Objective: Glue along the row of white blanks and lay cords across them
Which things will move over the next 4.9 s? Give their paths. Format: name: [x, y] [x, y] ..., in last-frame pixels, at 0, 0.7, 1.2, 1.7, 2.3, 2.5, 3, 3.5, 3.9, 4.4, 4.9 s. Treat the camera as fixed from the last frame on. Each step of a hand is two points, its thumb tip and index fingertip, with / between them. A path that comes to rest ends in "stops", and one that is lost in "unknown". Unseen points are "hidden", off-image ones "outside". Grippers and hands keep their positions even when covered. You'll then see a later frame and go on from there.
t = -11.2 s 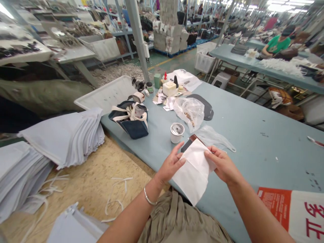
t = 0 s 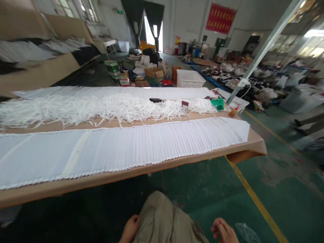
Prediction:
amber glue bottle with red nozzle: [233, 113] [233, 113] [233, 113] [233, 109] [238, 131] [240, 133] [240, 125] [229, 112] [222, 108] [219, 107] [214, 110]
right hand: [214, 223]/[213, 229] [237, 139]/[239, 147] unknown

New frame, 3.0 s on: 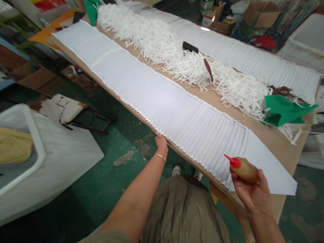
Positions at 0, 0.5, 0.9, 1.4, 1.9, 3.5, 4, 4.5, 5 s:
amber glue bottle with red nozzle: [245, 170] [263, 135] [255, 118] [250, 111] [241, 111] [235, 115] [229, 125] [222, 140] [217, 150]
right hand: [259, 170]/[248, 162] [276, 132]/[270, 129] [256, 121]/[268, 108] [253, 110]/[259, 106] [245, 108]/[247, 108] [238, 112]/[240, 112] [233, 123]/[235, 121] [225, 140]/[230, 134] [216, 157]/[224, 141]

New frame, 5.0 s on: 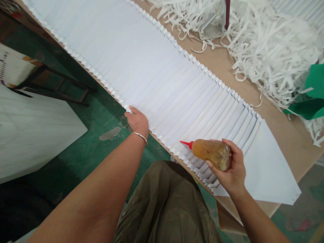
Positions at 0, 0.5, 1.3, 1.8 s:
amber glue bottle with red nozzle: [210, 152] [259, 98] [245, 95] [226, 119]
right hand: [205, 164]/[224, 141] [274, 92]/[273, 93] [254, 90]/[257, 91] [232, 118]/[239, 114]

